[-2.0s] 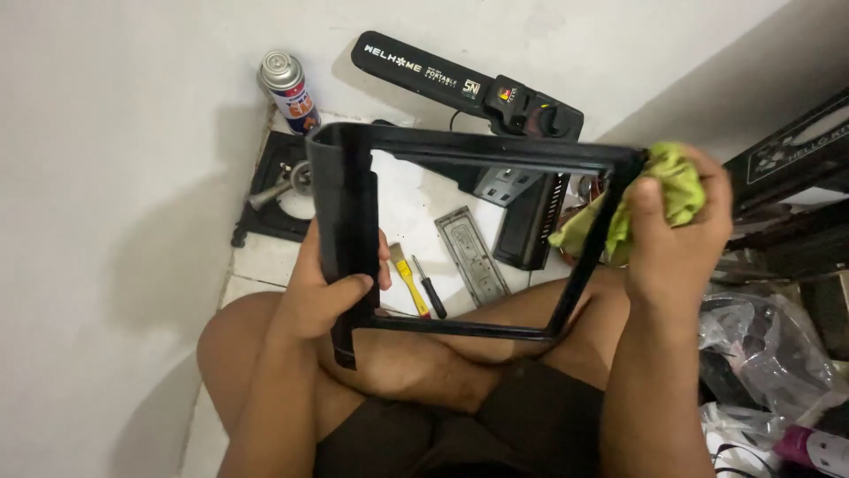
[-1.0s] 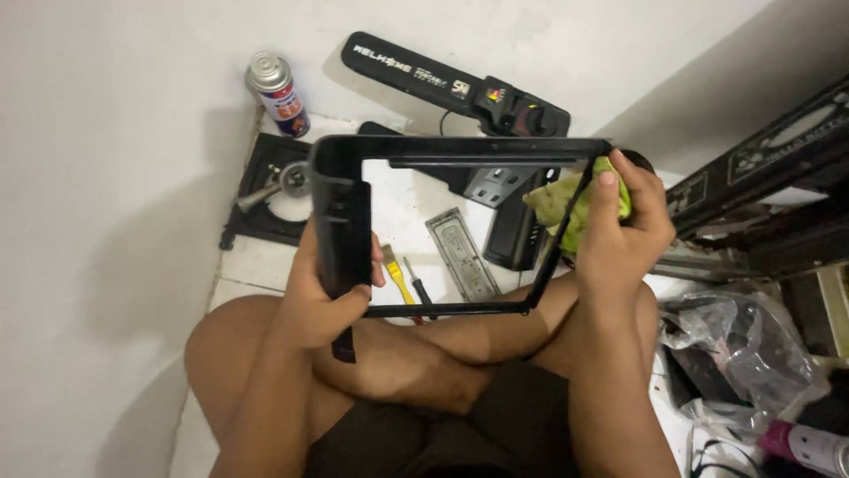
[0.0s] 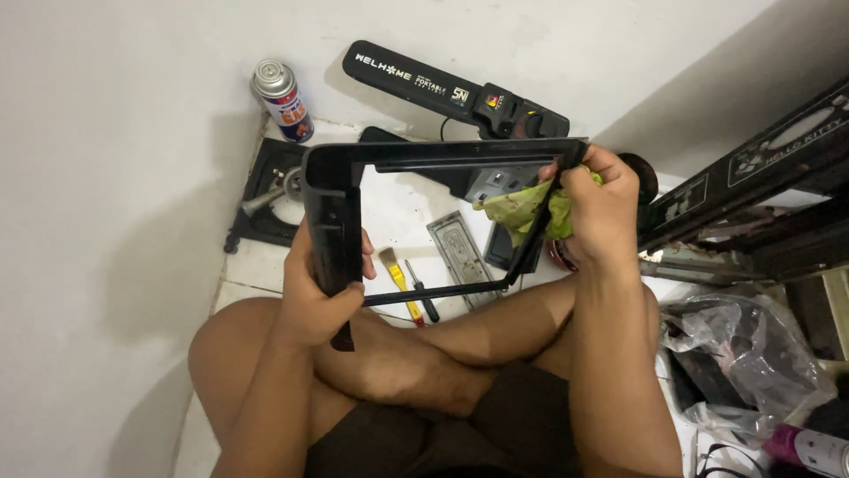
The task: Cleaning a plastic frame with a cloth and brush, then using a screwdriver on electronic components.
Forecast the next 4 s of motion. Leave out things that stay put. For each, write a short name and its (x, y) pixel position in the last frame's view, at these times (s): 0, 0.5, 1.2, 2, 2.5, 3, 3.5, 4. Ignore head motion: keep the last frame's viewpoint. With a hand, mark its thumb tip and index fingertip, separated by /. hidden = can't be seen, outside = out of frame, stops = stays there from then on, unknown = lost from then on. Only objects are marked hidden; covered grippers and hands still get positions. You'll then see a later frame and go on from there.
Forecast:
black rectangular stove frame: (438, 228) (427, 216) (476, 202) (470, 278) stops
lime green cloth: (537, 210) (542, 230) (610, 212) (523, 185) (534, 169) (512, 178) (493, 186) (486, 186)
left hand: (357, 288)/(355, 229) (342, 275)/(330, 226) (281, 246)/(262, 154) (396, 252)/(431, 277) (406, 259)/(426, 281) (418, 266)/(422, 299) stops
right hand: (570, 172)/(561, 161) (592, 179)/(568, 156) (597, 196)/(601, 164) (493, 190)/(520, 177) (464, 183)/(468, 183) (424, 192)/(426, 195) (422, 208)/(416, 197) (422, 211)/(409, 220)

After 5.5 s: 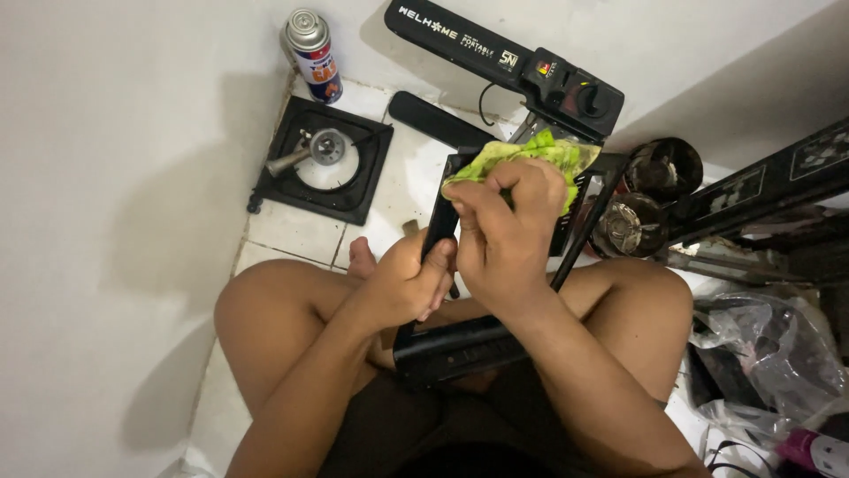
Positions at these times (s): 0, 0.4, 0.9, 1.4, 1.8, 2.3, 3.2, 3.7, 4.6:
black rectangular stove frame: (501, 263) (502, 262) (500, 248) (491, 244) (494, 248) (496, 262) (491, 259) (484, 254) (482, 242)
lime green cloth: (533, 165) (516, 169) (712, 210) (583, 230) (608, 226) (575, 236) (492, 198) (451, 217) (485, 236)
left hand: (442, 239)/(450, 274) (453, 239)/(449, 279) (446, 235)/(450, 240) (388, 191)/(410, 186) (399, 197)/(430, 191) (403, 217)/(433, 220) (409, 216)/(437, 230) (386, 203)/(412, 217) (375, 191)/(411, 180)
right hand: (459, 189)/(446, 192) (444, 227)/(445, 229) outside/(833, 210) (668, 195)/(625, 190) (635, 197)/(645, 188) (598, 189)/(602, 183) (492, 183)/(489, 180) (437, 203)/(424, 194) (503, 216)/(509, 201)

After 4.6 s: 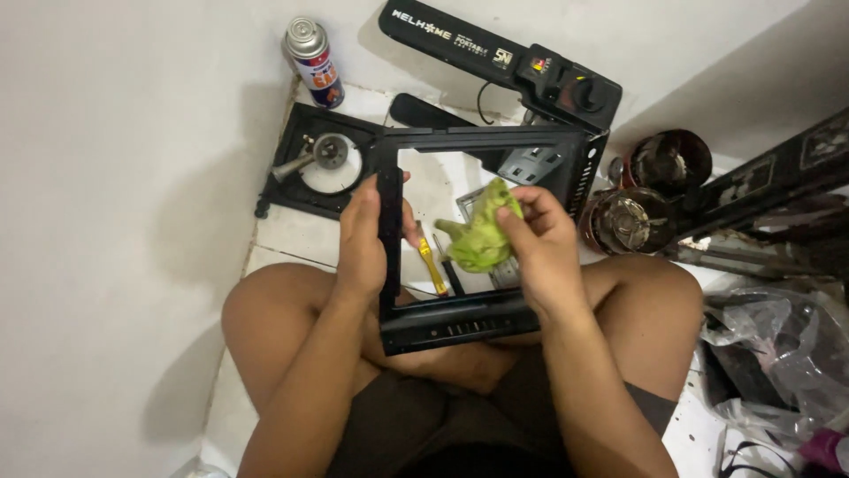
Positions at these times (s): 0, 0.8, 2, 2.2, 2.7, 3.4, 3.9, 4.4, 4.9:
lime green cloth: (483, 231) (390, 218) (591, 186) (570, 195) (555, 223) (553, 237) (540, 226) (544, 227) (529, 227)
left hand: (369, 188)/(406, 176) (327, 195)/(400, 169) (384, 196)/(413, 200) (389, 203)/(418, 208) (388, 200)/(416, 207) (365, 185)/(396, 192) (376, 198)/(406, 203) stops
right hand: (499, 209)/(506, 194) (379, 246)/(384, 244) (629, 165)/(632, 159) (598, 164)/(633, 132) (579, 196)/(591, 173) (585, 219)/(593, 212) (557, 210)/(601, 183) (567, 202)/(592, 202) (577, 195)/(555, 210)

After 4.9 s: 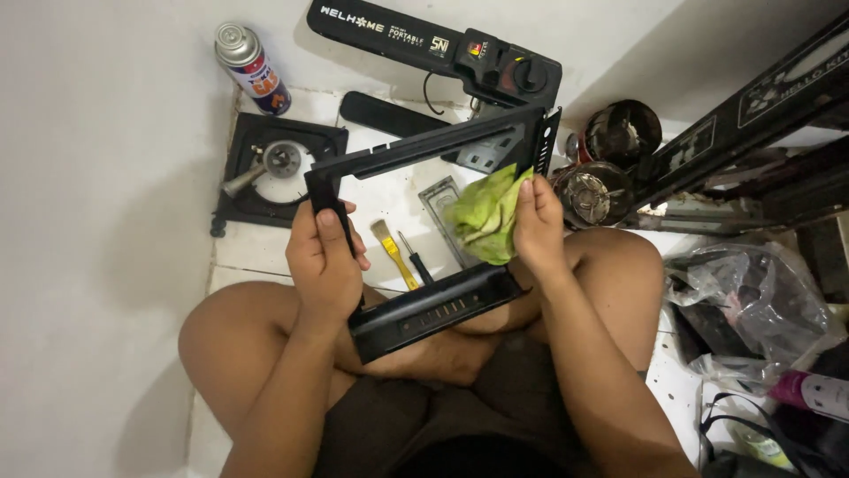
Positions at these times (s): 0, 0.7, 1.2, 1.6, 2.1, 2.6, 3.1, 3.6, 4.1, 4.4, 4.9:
black rectangular stove frame: (427, 231) (441, 229) (422, 225) (418, 224) (421, 222) (409, 207) (440, 222) (438, 237) (434, 237) (437, 238) (440, 247)
lime green cloth: (488, 215) (508, 187) (488, 214) (483, 241) (480, 256) (511, 209) (589, 125) (560, 159) (551, 187) (544, 188) (449, 193)
left hand: (321, 210)/(355, 213) (338, 209)/(367, 223) (327, 198)/(355, 207) (323, 193)/(352, 203) (324, 190)/(351, 200) (301, 194)/(333, 203) (358, 218)/(384, 233) (343, 218)/(364, 221) (341, 213)/(363, 219) (350, 220)/(370, 223) (361, 227)/(378, 235)
right hand: (531, 178)/(511, 195) (544, 152)/(524, 162) (505, 192)/(496, 195) (490, 235)/(500, 247) (500, 272)/(508, 267) (545, 192)/(538, 195) (576, 153)/(573, 145) (582, 157)/(571, 110) (580, 162)/(573, 140) (569, 167)/(557, 135) (468, 187)/(455, 159)

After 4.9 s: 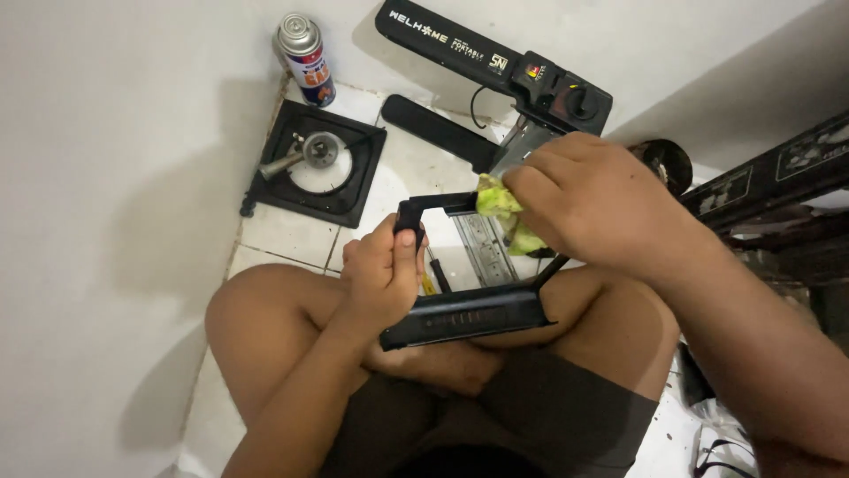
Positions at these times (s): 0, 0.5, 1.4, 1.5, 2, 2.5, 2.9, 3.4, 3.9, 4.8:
lime green cloth: (507, 212) (461, 215) (506, 213) (534, 206) (582, 194) (464, 226) (423, 213) (420, 216) (424, 211) (601, 159)
left hand: (409, 232)/(423, 242) (415, 239)/(424, 236) (415, 246)/(423, 247) (412, 244)/(412, 258) (405, 232)/(416, 247) (431, 257)/(437, 249) (421, 240)/(423, 246) (418, 255)/(422, 220) (433, 253)/(437, 245) (409, 226)/(423, 227)
right hand: (525, 208)/(520, 180) (488, 204)/(470, 174) (526, 196)/(517, 169) (554, 191)/(548, 167) (625, 182)/(605, 149) (479, 223)/(478, 201) (442, 226)/(425, 197) (417, 218)/(434, 209) (431, 197)/(433, 183) (619, 158)/(621, 133)

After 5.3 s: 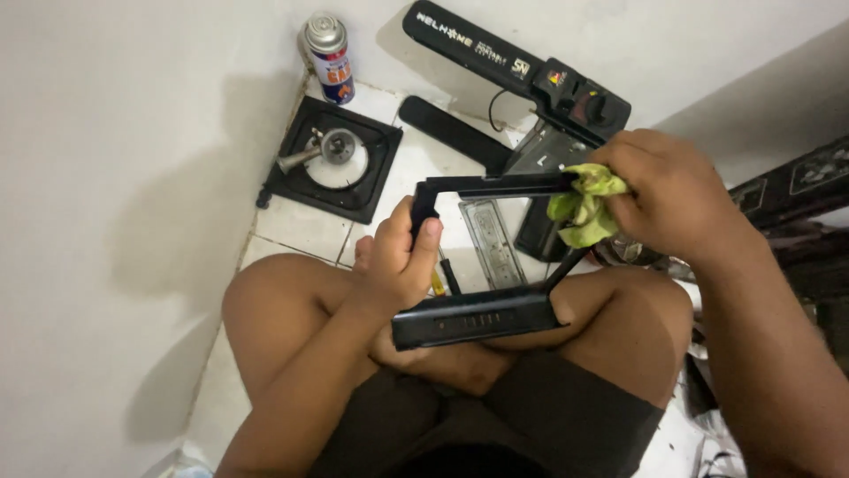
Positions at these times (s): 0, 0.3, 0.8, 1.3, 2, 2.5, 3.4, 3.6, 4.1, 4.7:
black rectangular stove frame: (496, 252) (504, 265) (506, 262) (501, 251) (489, 241) (486, 237) (492, 237) (502, 234) (550, 196) (468, 127)
lime green cloth: (586, 203) (524, 224) (467, 238) (520, 189) (579, 235) (575, 236) (586, 238) (601, 232) (638, 239) (610, 218)
left hand: (435, 225)/(440, 220) (448, 245)/(447, 240) (453, 249)/(447, 238) (437, 225)/(433, 205) (419, 191)/(426, 207) (410, 180)/(403, 177) (424, 198)/(424, 194) (430, 202)/(432, 187) (460, 221)/(466, 252) (370, 180)/(385, 214)
right hand: (619, 190)/(595, 168) (538, 202)/(530, 184) (490, 229)/(467, 195) (584, 163)/(567, 158) (615, 201)/(580, 206) (571, 218)/(562, 214) (572, 218)/(573, 223) (590, 222)/(590, 224) (663, 218)/(633, 216) (614, 185)/(604, 202)

